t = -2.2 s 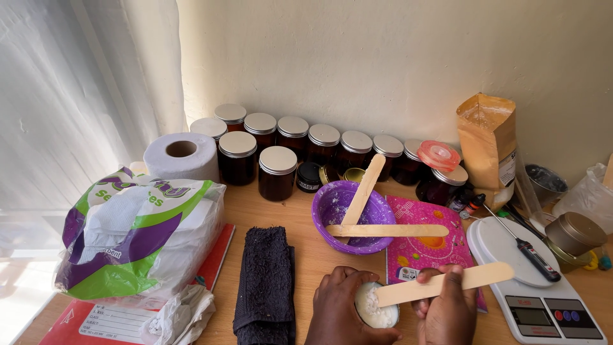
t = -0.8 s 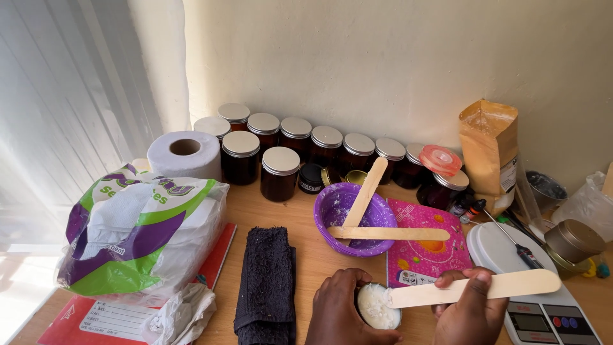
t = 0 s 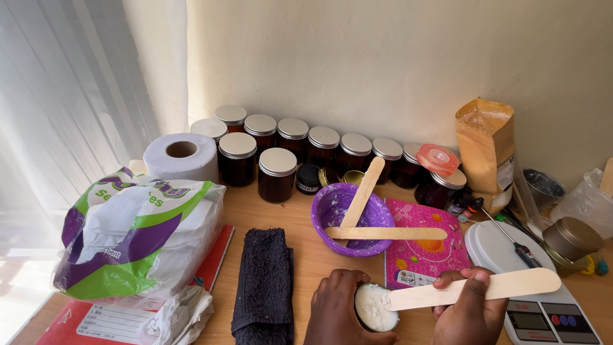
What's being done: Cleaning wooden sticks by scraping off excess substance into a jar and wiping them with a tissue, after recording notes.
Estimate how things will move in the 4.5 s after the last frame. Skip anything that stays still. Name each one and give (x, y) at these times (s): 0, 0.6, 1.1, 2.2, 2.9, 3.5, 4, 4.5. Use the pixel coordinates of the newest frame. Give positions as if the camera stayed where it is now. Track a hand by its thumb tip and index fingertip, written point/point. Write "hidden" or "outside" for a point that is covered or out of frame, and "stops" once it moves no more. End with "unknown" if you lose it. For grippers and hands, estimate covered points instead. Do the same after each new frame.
wooden stick: (473, 289) (475, 287) (435, 287) (455, 287) (467, 288) (471, 286) (440, 287) (459, 288)
left hand: (394, 340)/(367, 277) (392, 339)/(366, 282) (391, 338)/(366, 283) (382, 332)/(365, 273) (387, 333)/(365, 276) (390, 336)/(364, 279) stops
right hand: (481, 271)/(464, 277) (483, 271)/(466, 273) (451, 270)/(437, 275) (465, 271)/(448, 273) (475, 272)/(457, 273) (476, 269)/(460, 271) (454, 270)/(439, 273) (471, 273)/(456, 276)

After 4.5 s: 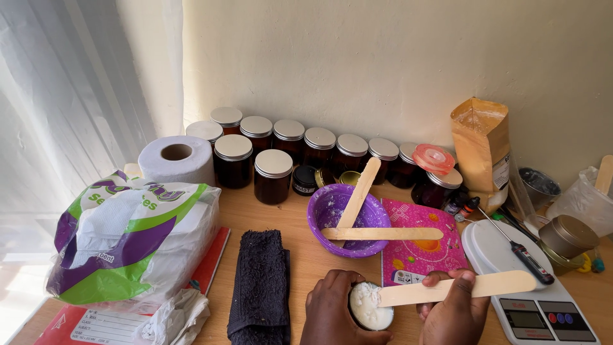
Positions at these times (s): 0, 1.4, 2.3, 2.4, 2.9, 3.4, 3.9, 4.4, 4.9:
wooden stick: (457, 288) (468, 284) (472, 283) (463, 286) (467, 284) (471, 284) (464, 286) (484, 292) (466, 288)
right hand: (468, 274)/(453, 276) (476, 266)/(460, 268) (477, 266)/(461, 268) (470, 265)/(455, 269) (474, 268)/(458, 270) (477, 268)/(461, 269) (473, 268)/(458, 271) (485, 276)/(470, 275) (474, 270)/(456, 271)

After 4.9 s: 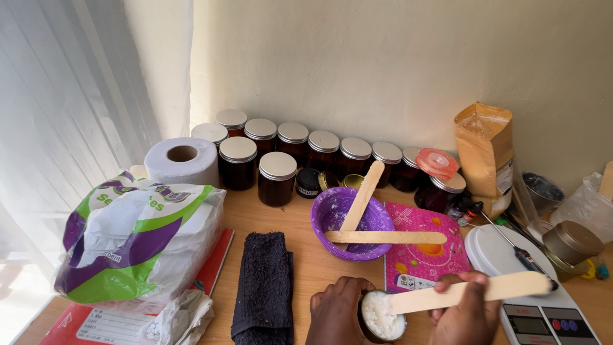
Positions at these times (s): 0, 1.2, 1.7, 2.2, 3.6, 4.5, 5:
wooden stick: (469, 292) (481, 297) (453, 290) (438, 291) (452, 294) (483, 301) (456, 293)
right hand: (478, 275)/(459, 276) (487, 280)/(471, 280) (465, 271)/(450, 273) (454, 270)/(439, 274) (467, 274)/(452, 278) (522, 290)/(492, 287) (478, 277)/(458, 282)

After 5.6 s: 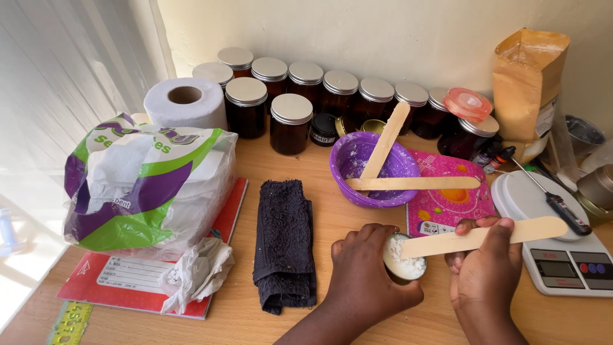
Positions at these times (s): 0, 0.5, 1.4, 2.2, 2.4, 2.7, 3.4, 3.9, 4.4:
wooden stick: (484, 238) (519, 238) (525, 236) (533, 239) (511, 237) (519, 234) (530, 239) (514, 234) (505, 233)
left hand: (417, 286)/(398, 233) (419, 285)/(399, 233) (420, 287)/(402, 235) (425, 288)/(396, 226) (421, 285)/(398, 228) (418, 281)/(392, 224) (419, 285)/(396, 231) (412, 286)/(390, 222) (415, 284)/(396, 233)
right hand: (508, 220)/(486, 225) (550, 222)/(518, 225) (548, 218)/(518, 222) (554, 224)/(521, 228) (530, 221)/(504, 223) (538, 214)/(510, 219) (545, 222)/(513, 225) (536, 215)/(509, 219) (522, 219)/(503, 219)

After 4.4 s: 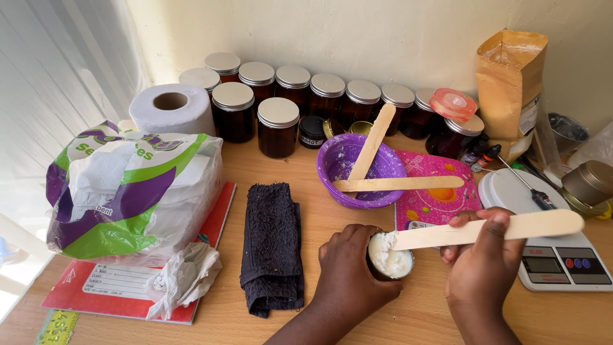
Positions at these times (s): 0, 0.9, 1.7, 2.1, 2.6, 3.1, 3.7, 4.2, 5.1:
wooden stick: (488, 231) (508, 236) (498, 234) (504, 234) (474, 226) (498, 244) (502, 241) (505, 231) (492, 229)
left hand: (401, 283)/(382, 233) (400, 279)/(381, 234) (394, 280)/(382, 229) (404, 287)/(375, 229) (390, 277)/(373, 223) (397, 277)/(366, 223) (393, 273)/(369, 225) (395, 272)/(374, 229) (395, 275)/(375, 229)
right hand: (503, 217)/(485, 217) (515, 220)/(497, 221) (511, 221)/(491, 222) (515, 219)/(493, 220) (498, 207)/(475, 213) (499, 227)/(459, 240) (522, 232)/(468, 233) (517, 215)/(494, 218) (510, 214)/(489, 218)

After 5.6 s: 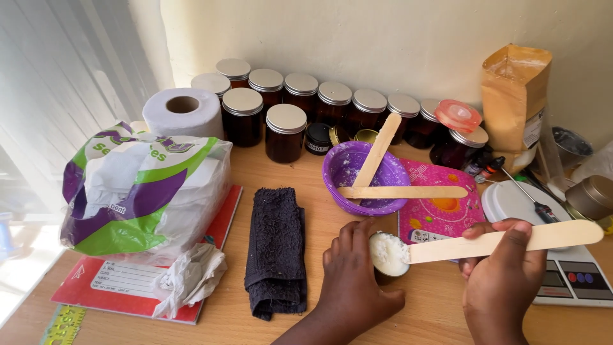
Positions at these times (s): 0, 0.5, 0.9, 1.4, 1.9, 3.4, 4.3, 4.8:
wooden stick: (505, 242) (458, 244) (492, 241) (511, 253) (484, 240) (466, 237) (498, 243) (475, 237)
left hand: (393, 289)/(368, 221) (400, 286)/(374, 237) (402, 287)/(372, 237) (401, 288)/(368, 238) (406, 291)/(373, 233) (400, 286)/(378, 239) (398, 284)/(378, 241) (396, 283)/(378, 236)
right hand: (517, 225)/(495, 230) (480, 225)/(463, 231) (509, 225)/(488, 230) (512, 236)/(490, 240) (503, 224)/(482, 228) (478, 220)/(469, 226) (496, 226)/(484, 231) (480, 222)/(471, 227)

